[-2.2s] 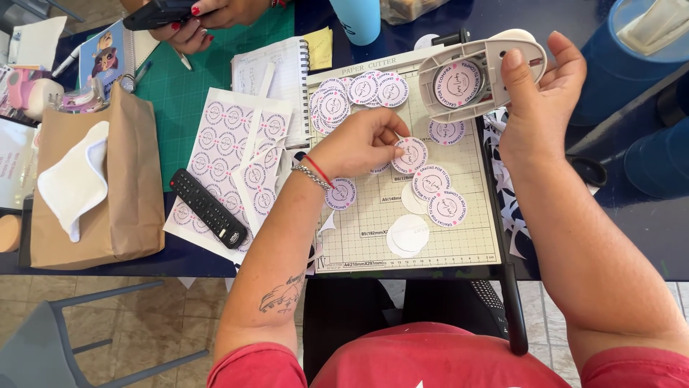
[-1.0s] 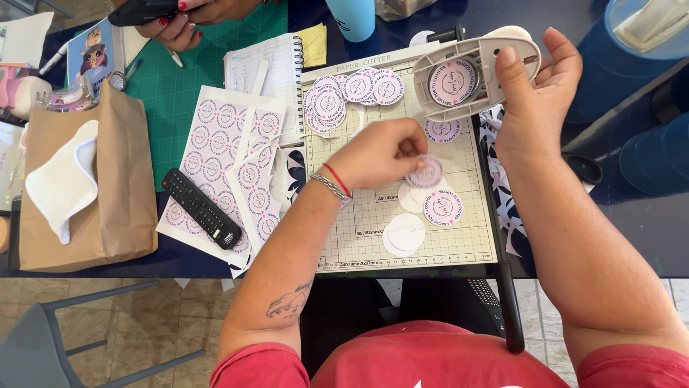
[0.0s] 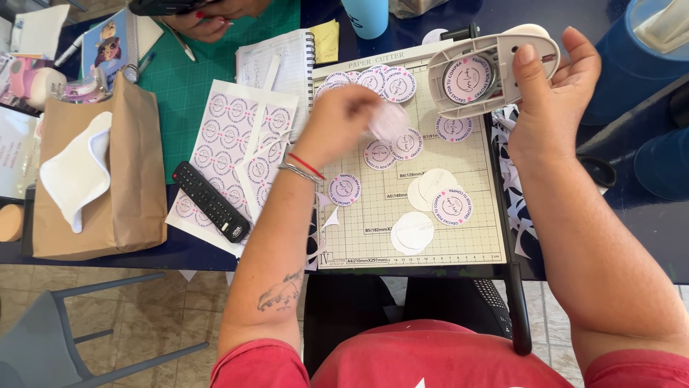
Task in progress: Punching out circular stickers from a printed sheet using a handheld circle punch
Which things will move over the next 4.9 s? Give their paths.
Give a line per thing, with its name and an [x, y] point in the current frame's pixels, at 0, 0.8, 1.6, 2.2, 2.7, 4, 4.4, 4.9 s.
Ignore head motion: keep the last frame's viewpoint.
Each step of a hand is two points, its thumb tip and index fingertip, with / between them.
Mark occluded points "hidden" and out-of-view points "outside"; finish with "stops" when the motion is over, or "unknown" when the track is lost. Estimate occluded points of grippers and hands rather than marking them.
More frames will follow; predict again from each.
round printed sticker: [452, 207] [453, 207] [447, 200] [463, 215] [472, 162] stops
round sticker with white back: [420, 195] [420, 195] [420, 195] [420, 195] [420, 195] [414, 188] [388, 198] [381, 204]
left hand: [369, 110]/[383, 102] [445, 224]/[445, 194] [451, 195]/[455, 183] [467, 211]/[464, 206] [434, 152]/[446, 152] [425, 239]/[413, 187] [405, 272]/[392, 202] [395, 290]/[371, 213]

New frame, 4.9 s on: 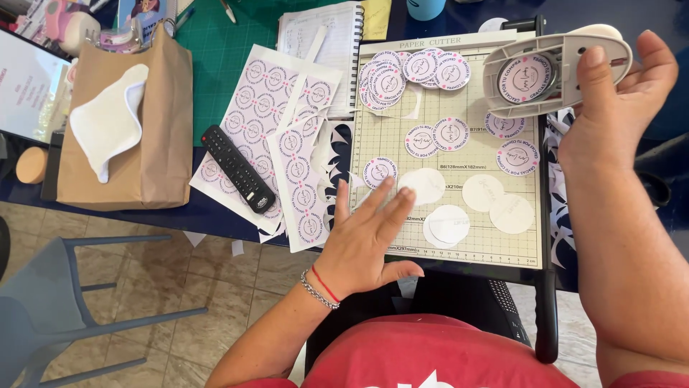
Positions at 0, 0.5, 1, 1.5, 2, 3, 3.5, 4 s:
round sticker with white back: [425, 185] [403, 237] [395, 233] [422, 196] [429, 203] stops
round sticker with white back: [448, 224] [448, 224] [448, 224] [448, 224] [448, 224] [448, 224] [445, 250] [446, 244]
left hand: [424, 275]/[410, 194] [401, 253]/[396, 249] [400, 254]/[389, 245] [426, 204]/[417, 180] [392, 257]/[395, 246] [426, 250]/[433, 229] [433, 259]/[438, 264] [435, 253]/[430, 251]
right hand: [592, 53]/[642, 40] [595, 52]/[601, 39] [594, 54]/[599, 38] [595, 55]/[593, 34] [594, 56]/[587, 38] [590, 54]/[639, 42] [590, 57]/[634, 41] [588, 56]/[633, 39]

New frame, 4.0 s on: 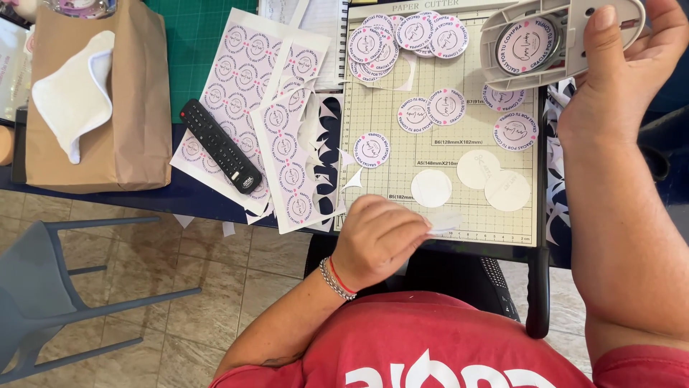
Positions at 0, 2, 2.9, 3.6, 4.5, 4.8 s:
pink and white circle punch: [560, 41] outside [663, 218] [626, 193] stops
black scissors: [628, 167] [628, 167] [628, 167] [597, 142] [639, 135] [643, 200]
strip of four printed stickers: [286, 162] [286, 162] [276, 163] [254, 166] [289, 164] [477, 29]
round sticker with white back: [441, 221] [434, 191] [434, 191] [434, 191] [434, 191] hidden
left hand: [430, 230]/[425, 229] [278, 202]/[273, 194] [279, 217]/[285, 190] [244, 204]/[221, 175] [300, 225]/[296, 176] [468, 159]/[494, 94]
right hand: [601, 12]/outside outside [616, 269]/outside [625, 168]/[615, 151] [601, 172]/[638, 126] [630, 233]/[622, 139]

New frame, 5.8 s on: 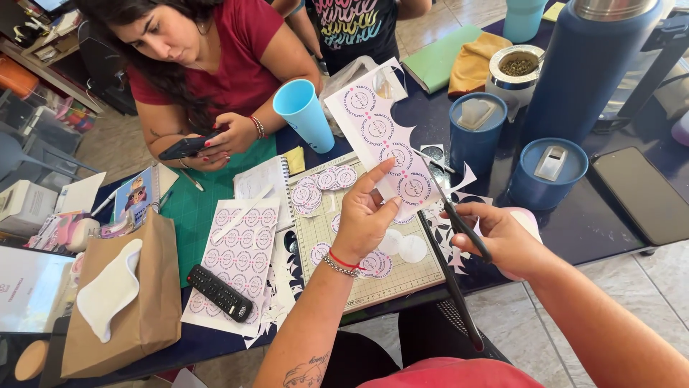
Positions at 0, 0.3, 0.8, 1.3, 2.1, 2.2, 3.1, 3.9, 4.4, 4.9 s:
black scissors: [454, 219] [448, 216] [454, 218] [453, 218] [454, 221] [457, 220] [461, 216] [455, 216] [452, 210] [438, 206]
strip of four printed stickers: [383, 145] [381, 146] [399, 154] [400, 153] [405, 160] [410, 164] [427, 183] [432, 199] [436, 213] [428, 215]
left hand: [400, 202]/[393, 158] [398, 201]/[388, 155] [413, 213]/[407, 166] [412, 212]/[408, 166] [416, 218]/[405, 166] [420, 224]/[411, 170] [430, 243]/[426, 189] [432, 262]/[430, 204] [435, 273]/[437, 215] [427, 272]/[426, 216]
right hand: [447, 240]/[443, 213] [440, 242]/[440, 214] [446, 235]/[442, 214] [446, 238]/[444, 216] [438, 240]/[443, 218] [438, 235]/[443, 214] [439, 227]/[441, 212] [431, 223]/[436, 212] [433, 217]/[439, 211] [432, 213]/[435, 211]

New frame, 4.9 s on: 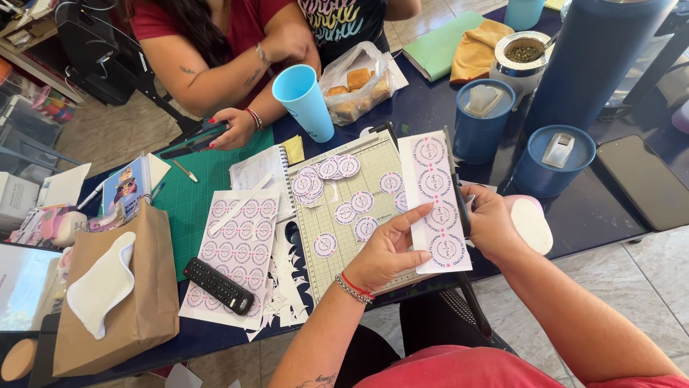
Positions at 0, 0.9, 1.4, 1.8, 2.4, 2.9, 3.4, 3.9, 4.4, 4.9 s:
pink and white circle punch: [531, 224] [531, 224] [531, 224] [531, 224] [503, 217] [541, 199] [406, 206] [376, 155] [389, 162] [392, 170]
black scissors: [456, 189] [428, 215] [424, 225] [424, 225] [424, 225] [424, 225] hidden hidden hidden hidden
strip of four printed stickers: [435, 202] [355, 234] [346, 254] [348, 255] [304, 242] [287, 240] [250, 159] [252, 122] [279, 137] [285, 148]
left hand: [434, 259]/[433, 203] [353, 276]/[354, 267] [343, 295]/[343, 279] [344, 298]/[342, 283] [317, 292]/[306, 268] [295, 292]/[296, 279] [355, 258]/[286, 191] [345, 193]/[283, 150] [297, 193]/[295, 171] [305, 202]/[290, 175]
right hand: [438, 200]/[441, 198] [457, 227]/[462, 215] [440, 210]/[446, 203] [432, 178]/[467, 177] [483, 245]/[497, 197] [576, 203]/[559, 189] [405, 172]/[376, 190] [386, 154]/[373, 127] [395, 149]/[372, 144] [400, 154]/[375, 153]

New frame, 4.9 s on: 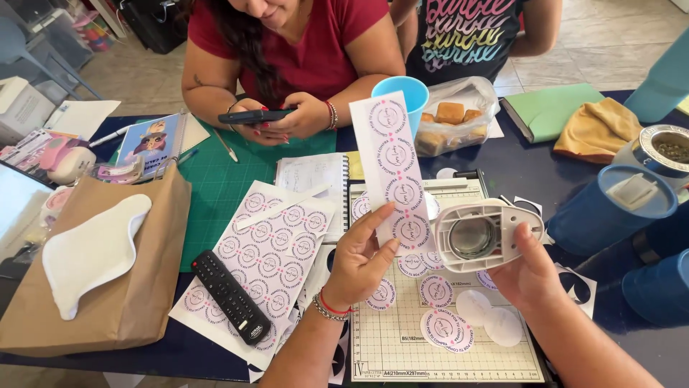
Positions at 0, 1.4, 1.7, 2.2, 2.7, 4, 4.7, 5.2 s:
pink and white circle punch: [487, 234] [478, 241] [475, 247] [466, 250] stops
strip of four printed stickers: [394, 174] [416, 189] [423, 193] [422, 195] stops
left hand: [394, 246]/[391, 208] [415, 262]/[416, 219] [419, 267]/[423, 219] [420, 278]/[420, 220] stops
right hand: [525, 226]/[486, 211] [505, 233]/[487, 201] [497, 238]/[488, 209] [492, 240]/[483, 214] [491, 235]/[470, 211] stops

